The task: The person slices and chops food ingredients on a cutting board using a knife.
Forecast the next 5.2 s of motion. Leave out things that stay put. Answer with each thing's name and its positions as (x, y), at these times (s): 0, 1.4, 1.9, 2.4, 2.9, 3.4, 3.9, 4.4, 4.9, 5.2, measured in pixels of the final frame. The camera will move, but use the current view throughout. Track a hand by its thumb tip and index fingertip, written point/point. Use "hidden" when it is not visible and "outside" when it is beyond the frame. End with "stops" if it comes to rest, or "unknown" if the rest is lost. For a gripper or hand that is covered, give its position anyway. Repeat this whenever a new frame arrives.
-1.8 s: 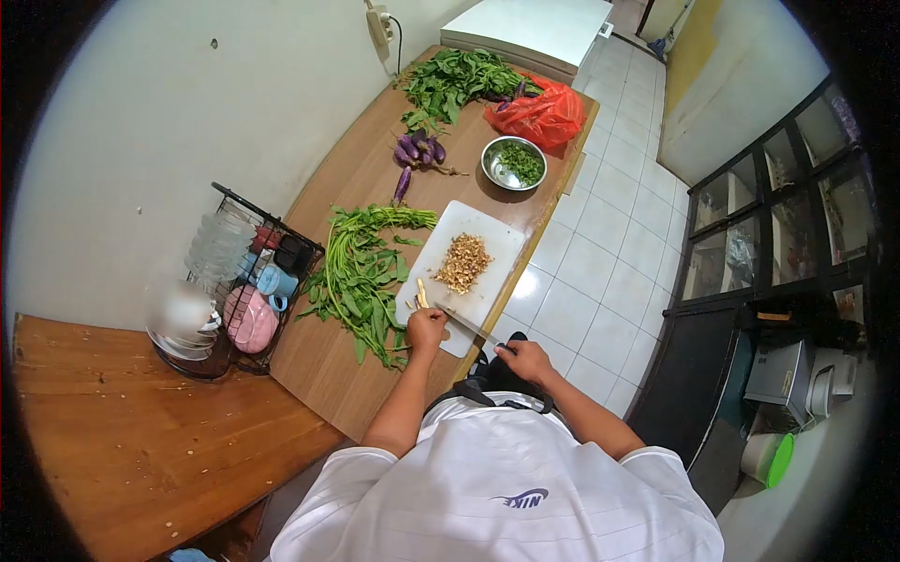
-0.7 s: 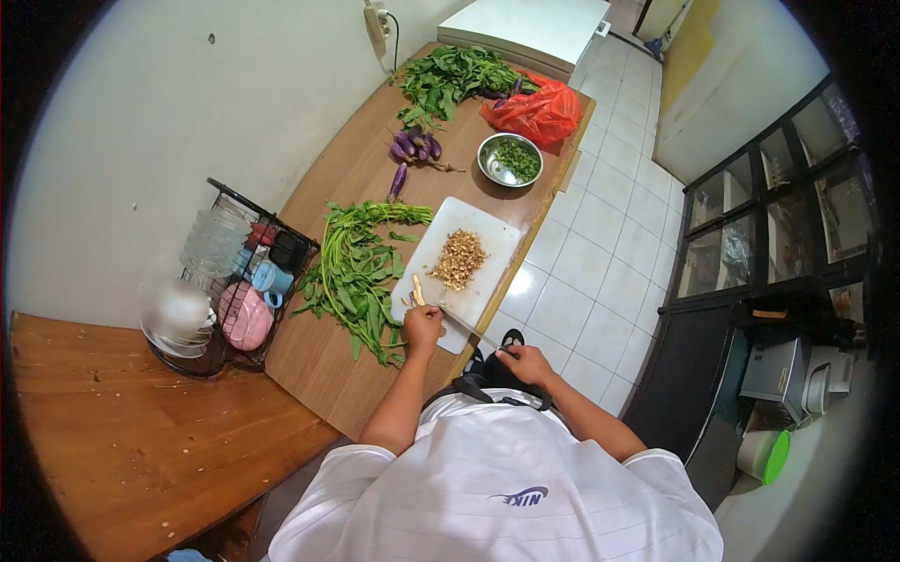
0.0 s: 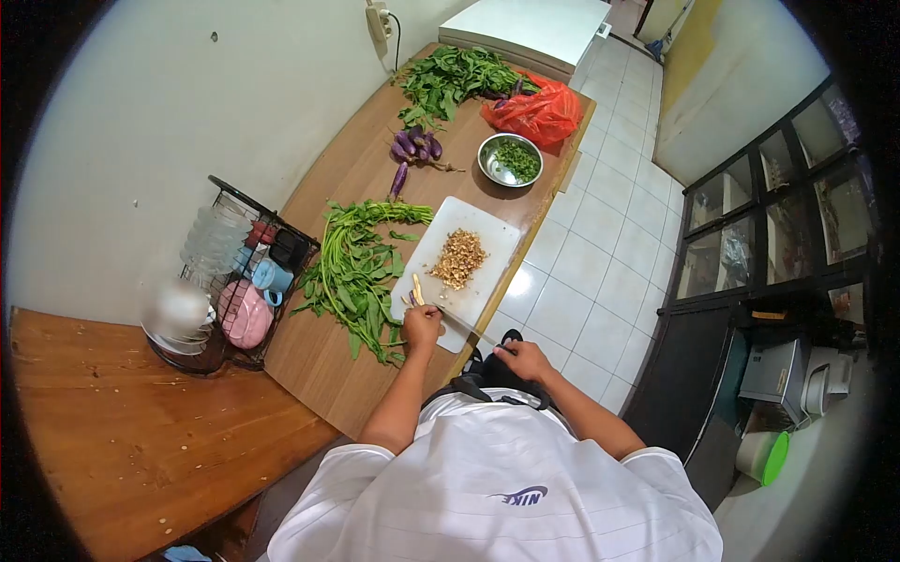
kitchen knife with black handle: (475, 330) (472, 333) (478, 333) (476, 341) (478, 334) (480, 319) (499, 307) (497, 308) (489, 299) (482, 302)
left hand: (438, 313)/(435, 309) (437, 312)/(435, 311) (439, 311)/(436, 310) (439, 312)/(436, 311) (440, 310)/(436, 311) (440, 309)/(438, 309) (458, 289)/(444, 281) (445, 292)/(425, 273) (434, 303)/(426, 298) (429, 297)/(424, 292)
right hand: (494, 352)/(504, 355) (488, 347)/(498, 354) (490, 347)/(500, 351) (496, 353)/(503, 366) (497, 348)/(506, 361) (496, 339)/(507, 340) (515, 326)/(526, 326) (521, 326)/(534, 323) (515, 311)/(524, 319) (508, 314)/(516, 320)

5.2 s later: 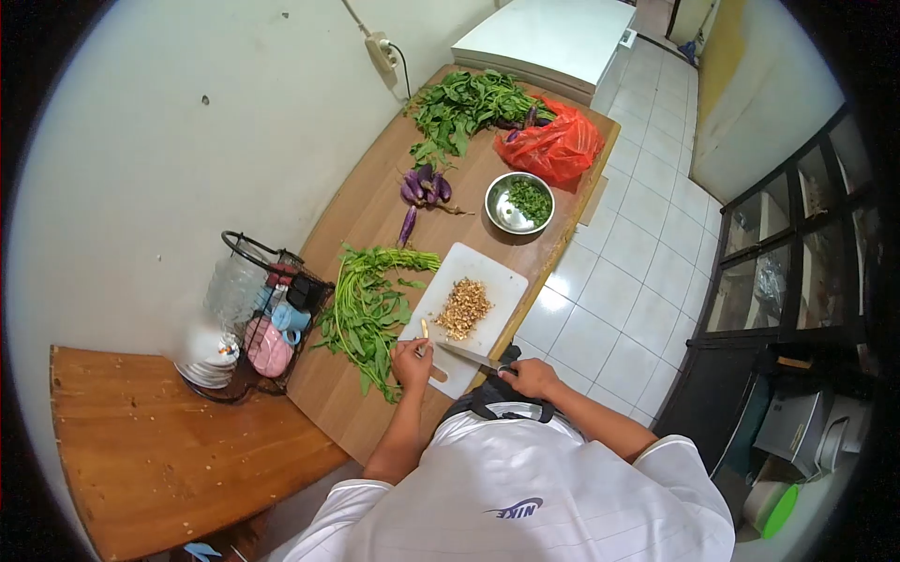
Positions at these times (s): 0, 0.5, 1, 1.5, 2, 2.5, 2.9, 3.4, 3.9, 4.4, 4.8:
kitchen knife with black handle: (478, 358) (486, 374) (488, 375) (499, 357) (497, 359) (481, 340) (481, 341) (480, 336) (480, 332) (484, 329) (486, 318)
left hand: (430, 348)/(426, 342) (436, 341)/(431, 332) (424, 347)/(419, 335) (447, 339)/(439, 317) (451, 335)/(447, 333) (451, 287)/(445, 276) (454, 285)/(449, 273) (451, 282)/(443, 266) (454, 281)/(447, 266) (459, 279)/(453, 263) (462, 266)/(457, 250)
right hand: (500, 373)/(512, 376) (508, 390)/(523, 395) (511, 388)/(522, 392) (520, 375)/(527, 391) (519, 376)/(527, 393) (489, 348)/(494, 347) (491, 348)/(497, 348) (489, 344)/(496, 348) (489, 340)/(499, 344) (492, 335)/(505, 341) (496, 325)/(505, 329)

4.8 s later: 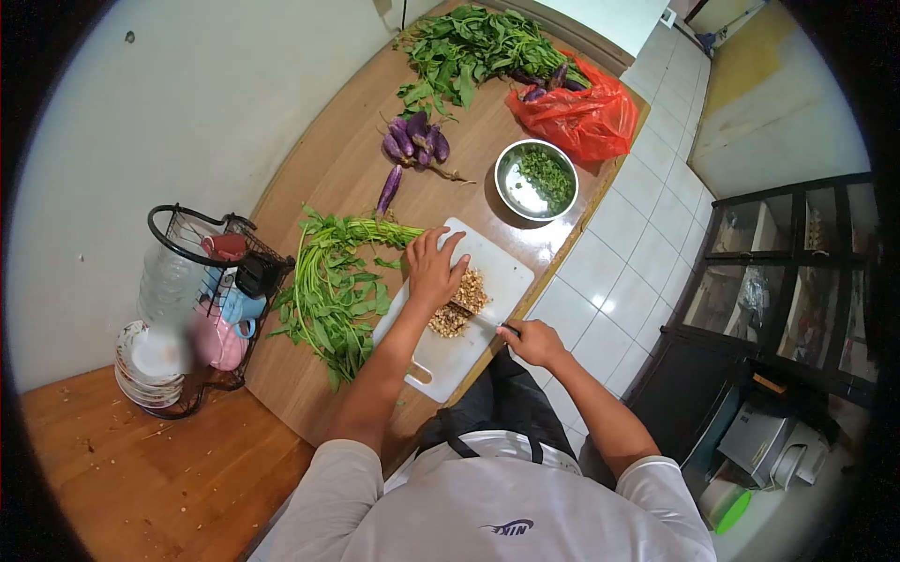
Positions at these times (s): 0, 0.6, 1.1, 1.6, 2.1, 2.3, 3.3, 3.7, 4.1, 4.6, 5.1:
kitchen knife with black handle: (485, 320) (494, 309) (494, 309) (496, 301) (495, 301) (496, 304) (516, 338) (526, 331) (525, 340) (518, 343) (505, 325)
pale root strips: (403, 319) (403, 319) (403, 319) (403, 319) (403, 319) (403, 319) (403, 319) (399, 323) (395, 327) (390, 332) (393, 343)
left hand: (465, 258)/(459, 235) (472, 249)/(466, 226) (474, 256)/(469, 235) (471, 247)/(465, 226) (471, 254)/(466, 238) (474, 264)/(472, 246) (480, 311)/(472, 311) (459, 299)/(455, 294) (440, 321)/(435, 308) (392, 345)/(389, 331) (416, 372)/(388, 364)
right hand: (498, 333)/(506, 332) (504, 319)/(515, 325) (503, 317)/(512, 322) (507, 312)/(519, 316) (505, 311)/(518, 316) (506, 322)/(523, 316) (542, 360)/(558, 345) (554, 356)/(574, 346) (546, 368)/(561, 360) (539, 374)/(553, 369) (508, 352)/(517, 366)

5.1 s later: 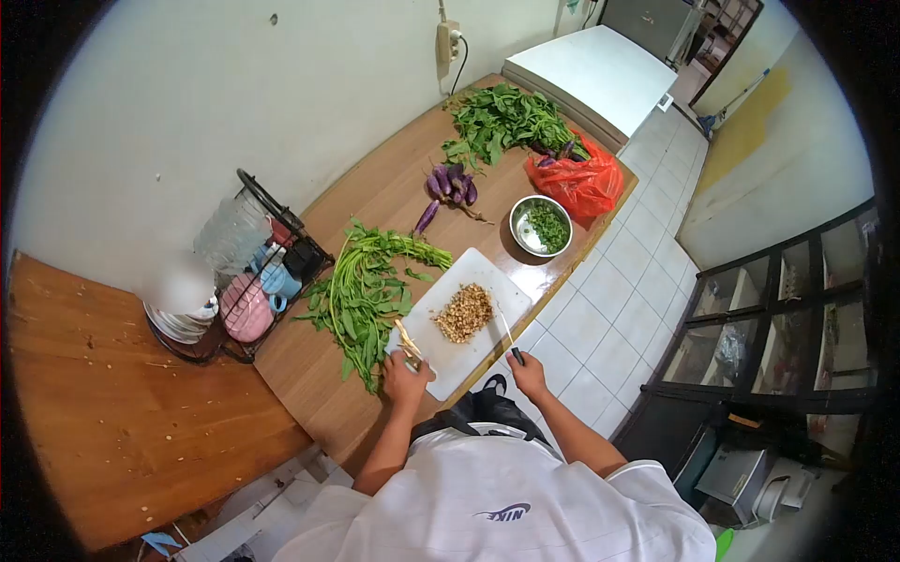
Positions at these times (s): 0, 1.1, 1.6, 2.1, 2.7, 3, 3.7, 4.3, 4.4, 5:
kitchen knife with black handle: (506, 332) (457, 368) (469, 338) (470, 337) (485, 335) (455, 336) (492, 324) (491, 337) (490, 338) (514, 332)
pale root strips: (408, 341) (402, 350) (402, 350) (401, 350) (402, 351) (402, 352) (402, 351) (428, 332) (440, 320) (450, 293)
left hand: (426, 364)/(403, 354) (410, 361)/(395, 345) (412, 362)/(396, 349) (412, 363)/(397, 350) (412, 363)/(396, 351) (412, 362)/(397, 350) (411, 361)/(397, 353) (432, 333)/(425, 331) (448, 324)/(438, 322) (460, 291)/(441, 292)
right hand: (507, 353)/(513, 368) (481, 381)/(491, 389) (485, 354)/(492, 360) (487, 358)/(492, 364) (505, 349)/(508, 350) (473, 351)/(483, 356) (503, 343)/(501, 367) (503, 364)/(516, 358) (504, 364)/(516, 359) (527, 359)/(536, 357)

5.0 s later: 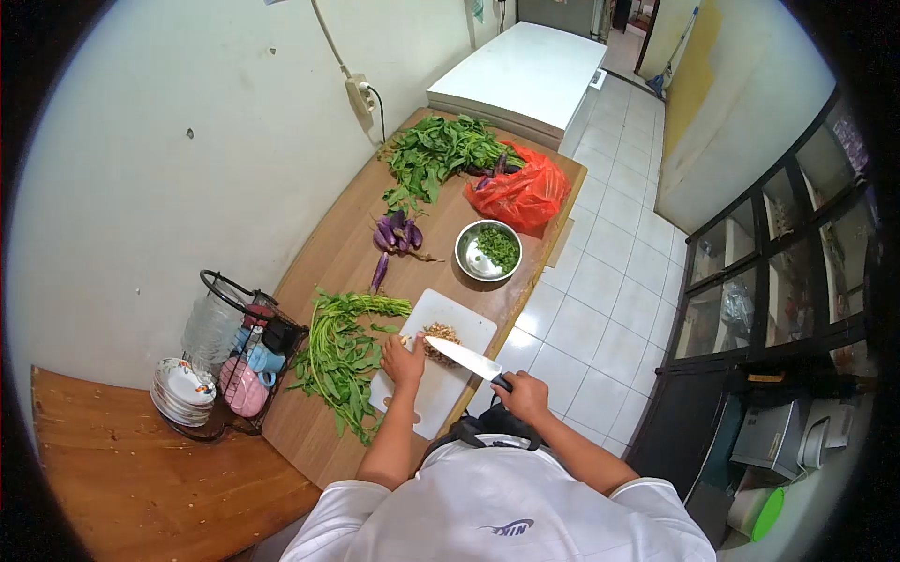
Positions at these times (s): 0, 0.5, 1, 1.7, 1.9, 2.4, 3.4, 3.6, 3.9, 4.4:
kitchen knife with black handle: (475, 364) (471, 372) (450, 394) (443, 390) (437, 385) (440, 391) (442, 392) (441, 394) (439, 387) (436, 386)
pale root strips: (406, 341) (410, 383) (410, 378) (408, 380) (407, 382) (407, 383) stops
left hand: (418, 336)/(402, 341) (416, 382)/(409, 376) (415, 379)/(413, 379) (415, 381)/(411, 380) stops
right hand: (494, 387)/(504, 383) (493, 394)/(504, 389) (473, 407)/(482, 409) (465, 401)/(475, 401) (458, 399)/(470, 398) (463, 403)/(474, 403) (463, 404)/(475, 406) (463, 408)/(474, 409) (461, 402)/(473, 402) (459, 402)/(470, 402)

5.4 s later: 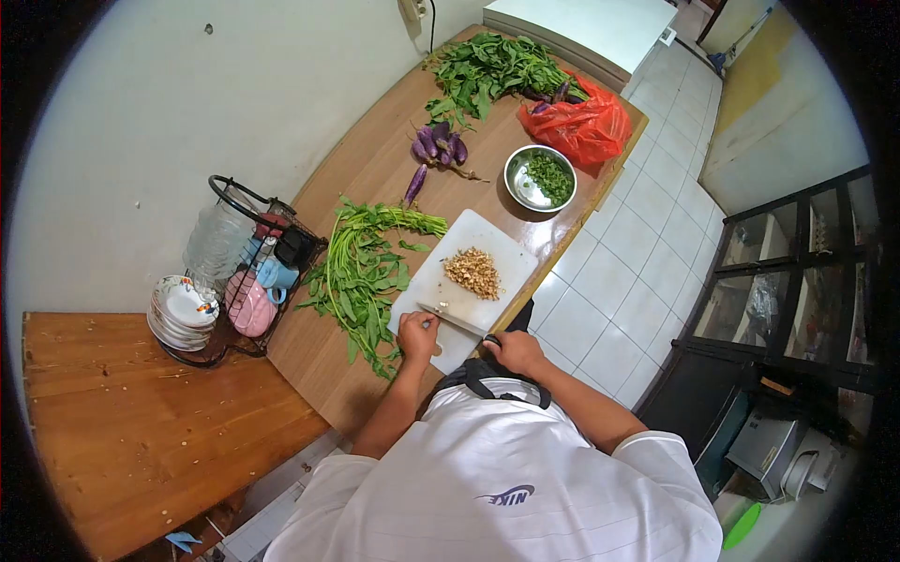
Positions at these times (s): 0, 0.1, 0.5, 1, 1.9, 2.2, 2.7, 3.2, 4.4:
kitchen knife with black handle: (463, 325) (460, 322) (464, 330) (470, 334) (477, 328) (473, 323) (495, 317) (503, 318) (469, 329)
left hand: (435, 319)/(433, 318) (436, 319)/(433, 318) (434, 320)/(431, 319) (434, 320)/(433, 319) (431, 316)/(429, 308) (423, 321)/(414, 309) (466, 295)/(426, 271) (433, 315)/(425, 315) (443, 324)/(440, 323)
right hand: (487, 344)/(497, 343) (482, 342)/(493, 343) (489, 350)/(498, 349) (495, 351)/(504, 353) (502, 349)/(514, 348) (496, 343)/(509, 341) (519, 345)/(529, 338) (524, 347)/(532, 342) (493, 353)/(504, 355)

